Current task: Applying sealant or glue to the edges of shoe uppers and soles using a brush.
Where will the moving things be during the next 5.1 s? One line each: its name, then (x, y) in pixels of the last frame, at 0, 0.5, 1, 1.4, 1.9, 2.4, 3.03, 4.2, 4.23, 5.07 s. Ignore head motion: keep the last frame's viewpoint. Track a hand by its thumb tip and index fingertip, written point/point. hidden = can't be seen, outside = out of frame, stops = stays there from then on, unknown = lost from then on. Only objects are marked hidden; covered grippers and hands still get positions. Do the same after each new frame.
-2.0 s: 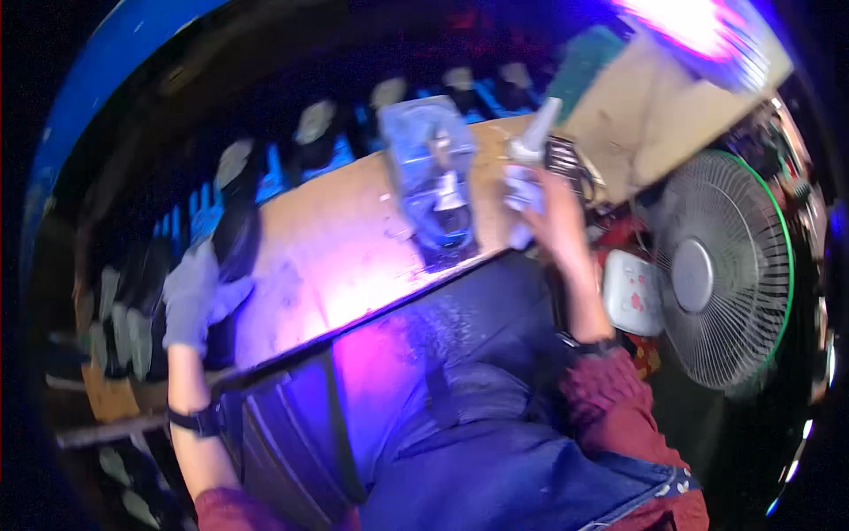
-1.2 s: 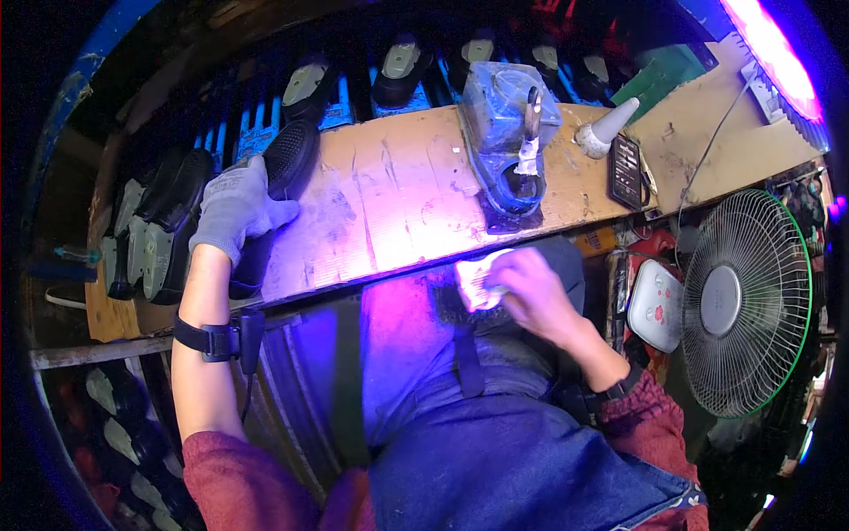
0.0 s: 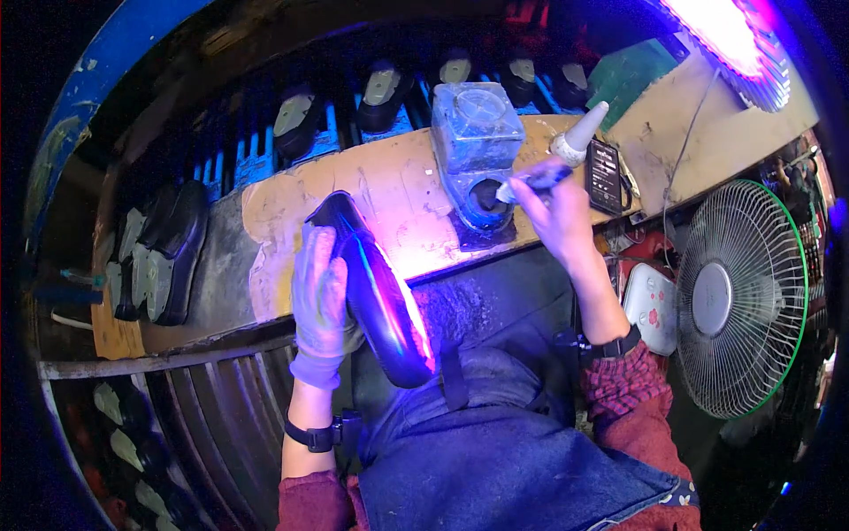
glue brush with wrapped handle: (528, 183) (410, 191) (387, 182) (433, 245) (520, 309) (531, 308) (488, 237) (409, 206) (401, 182) (414, 297)
black shoe on last: (375, 292) (380, 319) (374, 323) (379, 324) (378, 322) (340, 273) (377, 312) (378, 282) (377, 282) (354, 274)
left hand: (356, 280)/(331, 245) (392, 348)/(360, 303) (393, 362)/(362, 311) (388, 346)/(354, 295) (344, 289)/(333, 258) (374, 338)/(339, 263) (400, 371)/(390, 286) (362, 307)/(380, 288) (363, 307)/(381, 288) (345, 307)/(387, 290)
right hand: (514, 183)/(528, 184) (409, 184)/(422, 188) (375, 170)/(390, 181) (415, 231)/(428, 233) (480, 305)/(502, 295) (493, 319)/(519, 278) (450, 245)/(465, 238) (401, 199)/(422, 198) (380, 180)/(405, 180) (391, 335)/(405, 303)

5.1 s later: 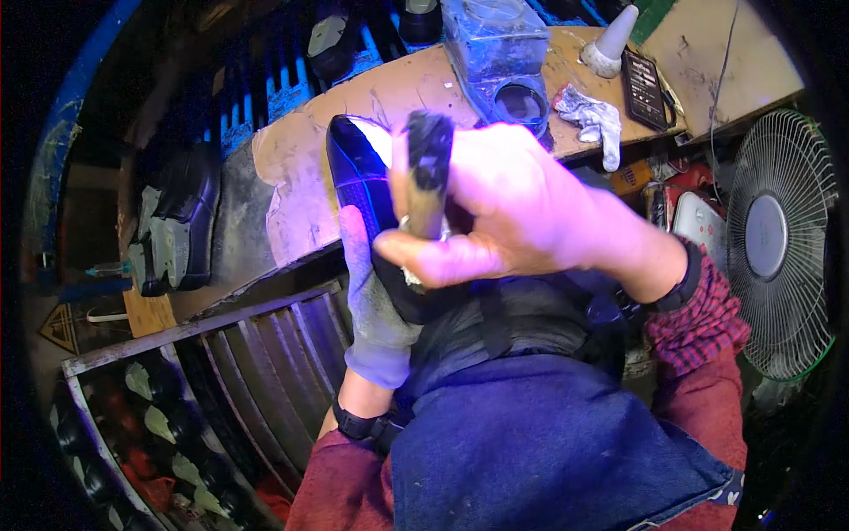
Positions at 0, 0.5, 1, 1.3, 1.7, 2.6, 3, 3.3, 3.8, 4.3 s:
glue brush with wrapped handle: (424, 199) (446, 123) (488, 77) (405, 25) (444, 123) (565, 116) (576, 107) (578, 94) (553, 101) (561, 143)
black shoe on last: (371, 199) (328, 262) (357, 199) (363, 207) (346, 207) (277, 78) (282, 67) stops
black shoe on last: (190, 219) (190, 219) (190, 219) (190, 219) (190, 219) (190, 219) (190, 219) (208, 196) (218, 216) (373, 246)
left hand: (365, 237)/(412, 214) (376, 231)/(364, 199) (336, 225)/(338, 199) (386, 263)/(335, 233) (368, 255)/(328, 230) (306, 67)/(274, 74) (264, 88)/(231, 97) (220, 233)/(184, 182) (243, 234)/(183, 177) (370, 253)/(338, 215)
right hand: (400, 251)/(413, 207) (395, 238)/(368, 198) (465, 59)/(470, 64) (389, 9)/(408, 21) (416, 121)/(434, 120) (570, 85)/(575, 98) (583, 78)/(585, 90) (564, 90)/(569, 90) (538, 103)/(542, 88) (560, 127)/(561, 129)

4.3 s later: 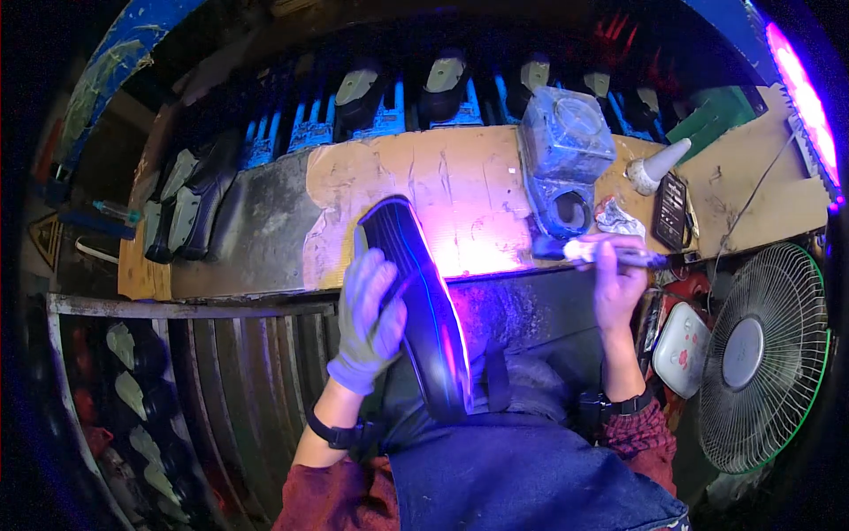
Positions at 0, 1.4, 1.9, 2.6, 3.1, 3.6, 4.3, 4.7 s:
glue brush with wrapped handle: (597, 252) (522, 287) (593, 430) (577, 220) (552, 279) (623, 205) (483, 172) (505, 269)
black shoe on last: (418, 305) (426, 332) (419, 315) (440, 313) (439, 294) (422, 288) (435, 283) (433, 287)
left hand: (409, 309)/(390, 266) (410, 331)/(398, 291) (411, 300)/(387, 255) (453, 400)/(455, 289) (421, 304)/(440, 271) (386, 314)/(417, 292) (422, 321)/(426, 296) (410, 295)/(455, 290)
right hand: (601, 239)/(601, 240) (495, 284)/(505, 288) (542, 460)/(579, 398) (550, 202)/(560, 197) (542, 264)/(552, 269) (611, 199)/(615, 203) (467, 156)/(482, 170) (480, 274)/(500, 281)

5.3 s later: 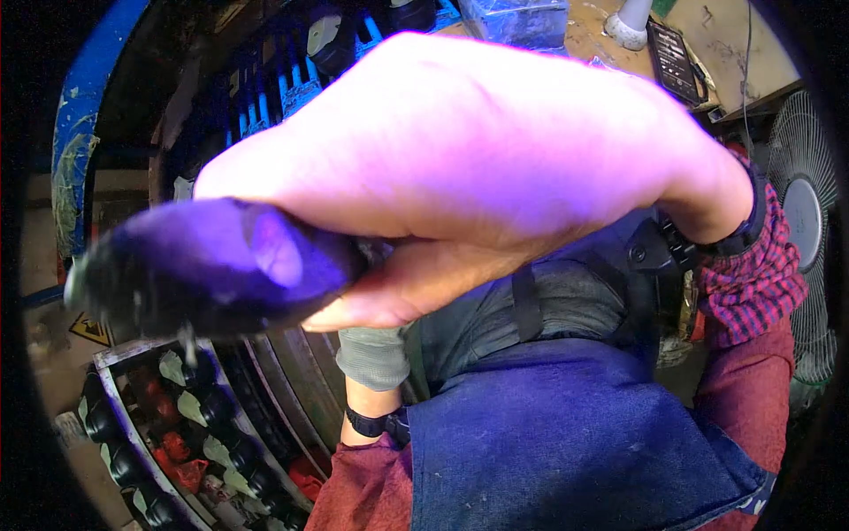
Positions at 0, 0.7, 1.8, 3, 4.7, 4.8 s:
glue brush with wrapped handle: (225, 265) (407, 38) (554, 82) (616, 87) (527, 158) (532, 164)
black shoe on last: (368, 210) (311, 213) (292, 67) stops
black shoe on last: (195, 223) (195, 223) (180, 198) (381, 192) (405, 245) (405, 246)
left hand: (401, 284)/(390, 241) (350, 241)/(325, 202) (219, 198)/(193, 200) (381, 199)/(345, 163) (371, 227)/(352, 195) (368, 226)/(350, 195)
right hand: (339, 305)/(255, 233) (404, 65)/(392, 57) (561, 73)/(565, 65) (604, 75)/(602, 75) (464, 176)/(501, 176) (467, 184)/(503, 179)

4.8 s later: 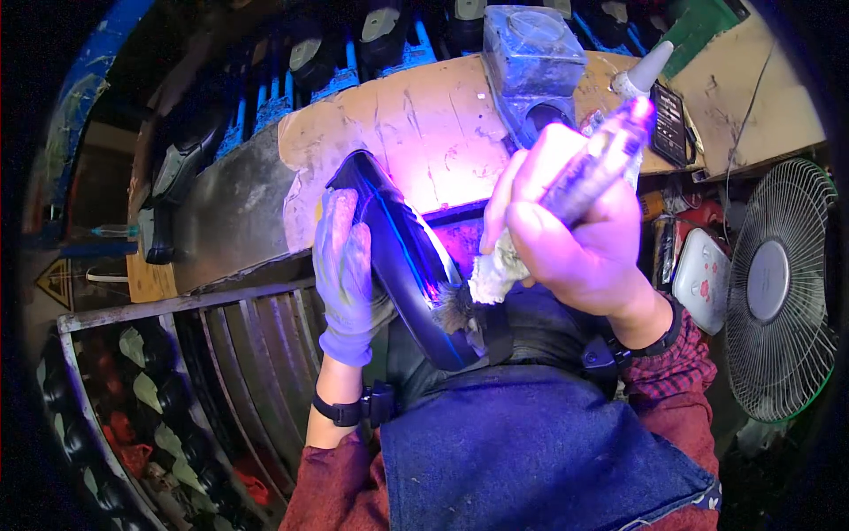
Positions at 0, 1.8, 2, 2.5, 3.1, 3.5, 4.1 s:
glue brush with wrapped handle: (550, 212) (583, 113) (601, 115) (411, 94) (442, 167) (411, 227) (454, 119)
black shoe on last: (409, 263) (392, 235) (395, 229) (410, 218) (406, 222) (357, 153) (317, 251)
left hand: (364, 236)/(352, 202) (324, 237)/(369, 211) (345, 246)/(391, 220) (375, 241)/(416, 225) (372, 235)/(429, 226) (377, 250)/(413, 214) (360, 288)/(359, 238)
right hand: (493, 220)/(521, 220) (567, 108)/(581, 112) (588, 113)/(596, 115) (392, 94)/(418, 96) (418, 172)/(443, 174) (395, 302)/(397, 238) (446, 157)/(444, 117)

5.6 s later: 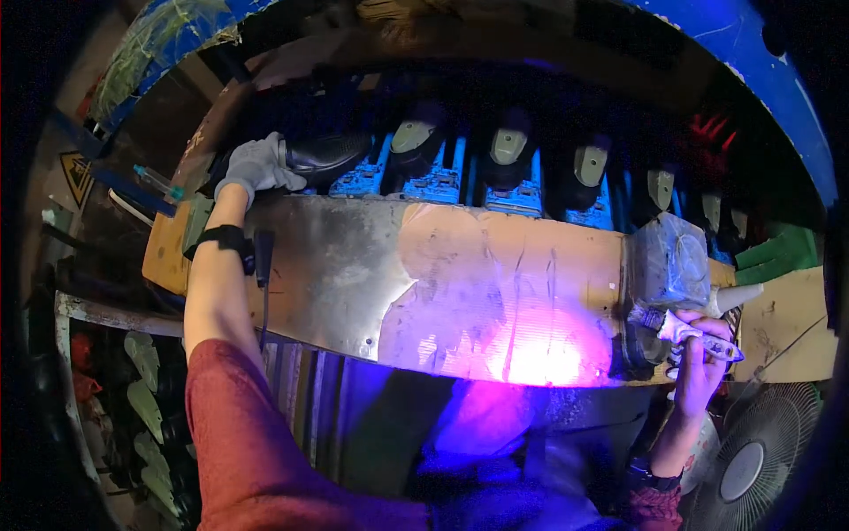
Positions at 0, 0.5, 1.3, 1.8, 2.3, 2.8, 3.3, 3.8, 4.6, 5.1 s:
glue brush with wrapped handle: (686, 333) (695, 344) (688, 346) (641, 371) (565, 302) (565, 332) (615, 414) (660, 495) (703, 382) (644, 420)
black shoe on last: (312, 158) (297, 248) (397, 219) (500, 415) (488, 421) (490, 422) (500, 429) (505, 424) (542, 438) (529, 406)
left hand: (299, 184)/(278, 146) (300, 287)/(263, 288) (453, 300)/(337, 196) (485, 419)/(475, 371) (480, 452)/(478, 412) (484, 451)/(480, 410) (487, 428)/(487, 389) (484, 386)/(489, 369) (542, 504)/(550, 398) (531, 456)/(535, 386)
right hand: (693, 339)/(696, 323) (705, 339)/(702, 337) (680, 342)/(686, 333) (656, 360)/(652, 360) (558, 290)/(566, 298) (556, 325)/(558, 327) (608, 407)/(608, 409) (634, 495)/(647, 491) (699, 369)/(699, 364) (624, 419)/(627, 417)

